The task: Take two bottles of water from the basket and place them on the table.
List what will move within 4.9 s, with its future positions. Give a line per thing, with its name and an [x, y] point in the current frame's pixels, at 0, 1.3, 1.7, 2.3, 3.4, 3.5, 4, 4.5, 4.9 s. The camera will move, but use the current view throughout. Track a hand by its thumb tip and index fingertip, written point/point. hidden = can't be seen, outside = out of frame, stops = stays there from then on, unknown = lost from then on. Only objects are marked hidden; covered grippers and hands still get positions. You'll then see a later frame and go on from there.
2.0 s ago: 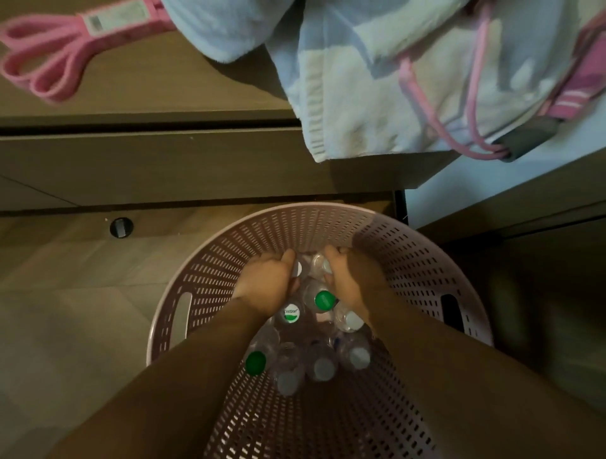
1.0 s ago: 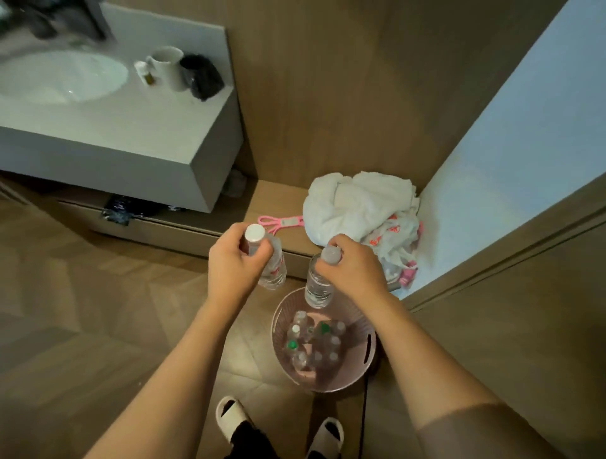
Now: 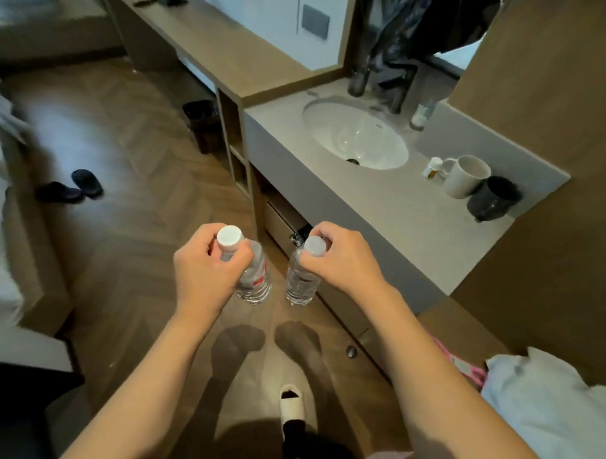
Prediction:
water bottle with red and white label: [248, 269] [94, 17] outside outside outside outside outside outside outside
clear unlabeled water bottle: [305, 274] [139, 36] [108, 4] outside outside outside outside outside outside
left hand: [244, 244]/[237, 236] outside outside outside outside outside outside outside outside
right hand: [302, 257]/[310, 248] [130, 17]/[131, 15] outside outside outside outside outside outside outside

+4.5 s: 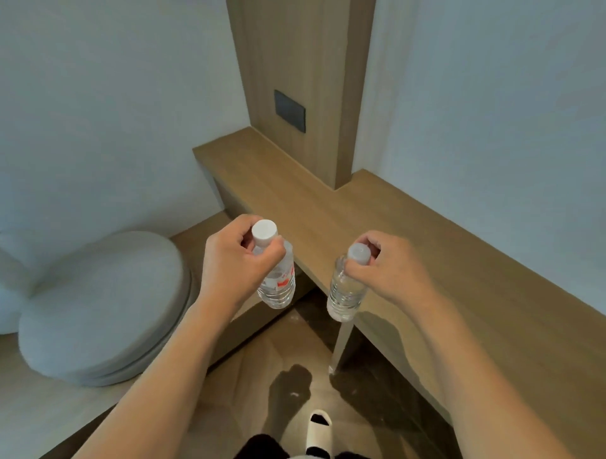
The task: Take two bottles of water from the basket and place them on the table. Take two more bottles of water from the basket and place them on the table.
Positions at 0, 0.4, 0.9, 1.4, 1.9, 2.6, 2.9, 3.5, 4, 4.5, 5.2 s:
water bottle with red and white label: [275, 270] [308, 188] [361, 154] [370, 167] [370, 171] [366, 174] [366, 174] hidden hidden hidden hidden
clear unlabeled water bottle: [348, 286] [357, 220] [400, 189] [410, 189] [409, 188] [409, 184] [409, 184] hidden hidden hidden hidden
left hand: [277, 239]/[273, 230] [317, 165]/[314, 160] [368, 136]/[366, 133] [379, 149]/[375, 151] [376, 157]/[373, 146] [435, 187]/[446, 177] [533, 274]/[557, 266] unknown
right hand: [342, 264]/[350, 256] [359, 192]/[365, 188] [404, 160]/[409, 160] [416, 164]/[423, 164] [412, 162]/[419, 162] [481, 216]/[515, 209] [587, 359]/outside unknown

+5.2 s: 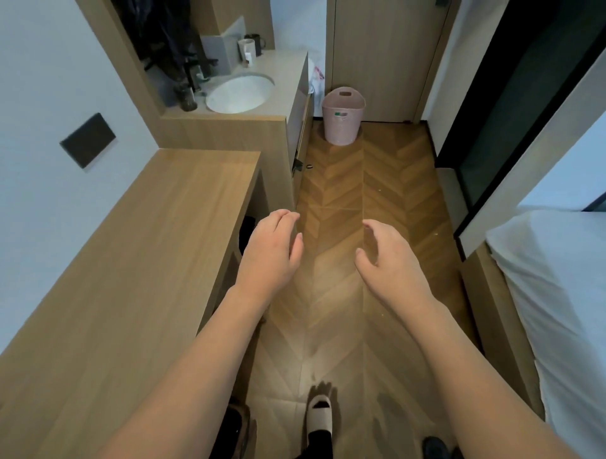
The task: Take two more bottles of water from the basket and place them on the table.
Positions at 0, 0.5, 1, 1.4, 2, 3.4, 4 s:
left hand: [299, 233]/[296, 214] [345, 130]/[343, 120] [369, 71]/[367, 64] [371, 44]/[371, 39] [391, 17]/[391, 12] outside [356, 13]/[353, 13]
right hand: [358, 247]/[364, 218] [385, 144]/[392, 126] [401, 81]/[405, 69] [399, 51]/[403, 41] [416, 19]/[419, 11] outside [372, 5]/[367, 4]

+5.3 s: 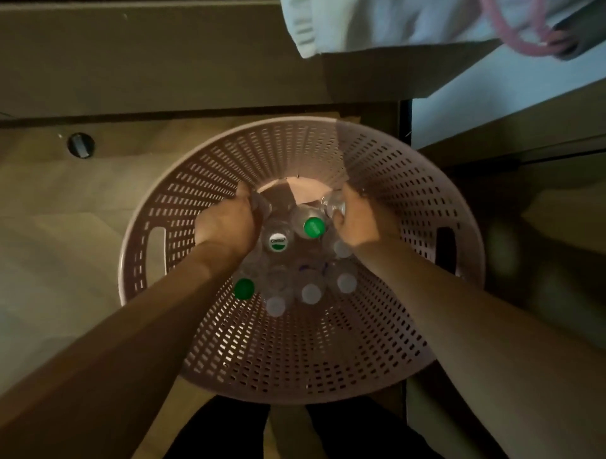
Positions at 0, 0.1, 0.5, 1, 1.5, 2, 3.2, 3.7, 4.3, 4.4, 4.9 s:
clear unlabeled water bottle: [256, 206] [256, 206] [225, 197] hidden hidden hidden hidden hidden hidden hidden hidden
water bottle with blue label: [334, 204] [335, 204] [385, 197] hidden hidden hidden hidden hidden hidden hidden hidden
left hand: [254, 202]/[241, 191] [255, 203]/[242, 189] [227, 185]/[202, 162] unknown
right hand: [337, 206]/[344, 188] [336, 205]/[346, 187] [381, 184]/[407, 162] unknown

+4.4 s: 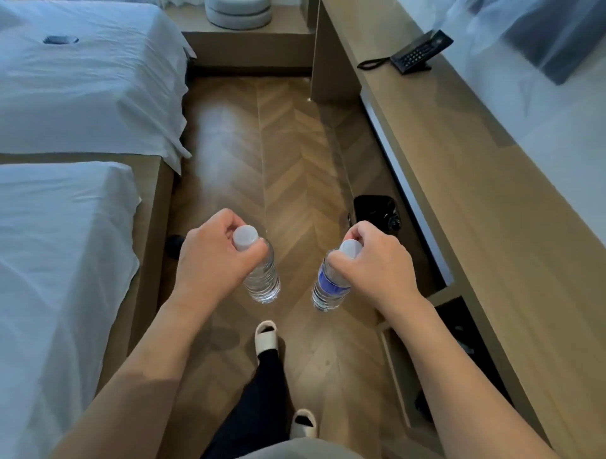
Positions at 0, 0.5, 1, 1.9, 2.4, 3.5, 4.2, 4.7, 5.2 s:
clear unlabeled water bottle: [259, 269] [236, 128] [231, 59] outside outside outside outside outside outside
water bottle with blue label: [334, 278] [279, 133] [275, 66] outside outside outside outside outside outside
left hand: [263, 242]/[247, 239] [233, 92]/[222, 87] [232, 20]/[222, 16] outside outside outside outside outside outside
right hand: [334, 255]/[347, 249] [280, 108]/[292, 106] [270, 40]/[278, 39] outside outside outside outside outside outside

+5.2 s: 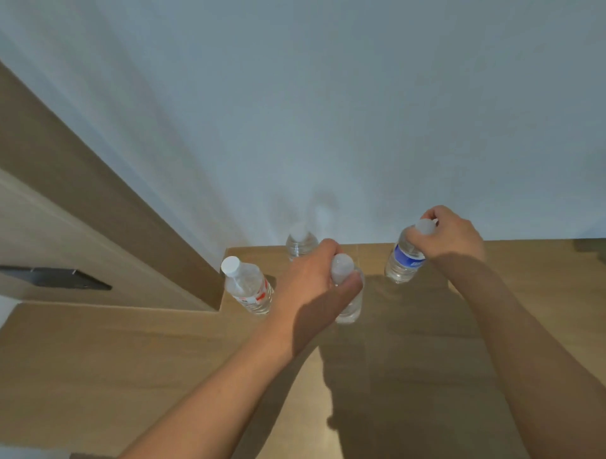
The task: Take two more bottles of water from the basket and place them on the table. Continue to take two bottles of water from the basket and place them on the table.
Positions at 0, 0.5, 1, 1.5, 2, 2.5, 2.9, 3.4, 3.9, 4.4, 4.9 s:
clear unlabeled water bottle: [347, 291] [364, 251] [356, 251] [351, 245] [351, 245] [351, 245] hidden hidden hidden hidden hidden
left hand: [359, 270]/[345, 267] [369, 226]/[358, 224] [361, 220]/[351, 218] [358, 209]/[338, 192] [402, 290]/[405, 262] outside unknown
right hand: [411, 230]/[421, 224] [410, 225]/[412, 223] [410, 230]/[414, 227] [430, 252]/[451, 229] [531, 385]/[572, 342] unknown

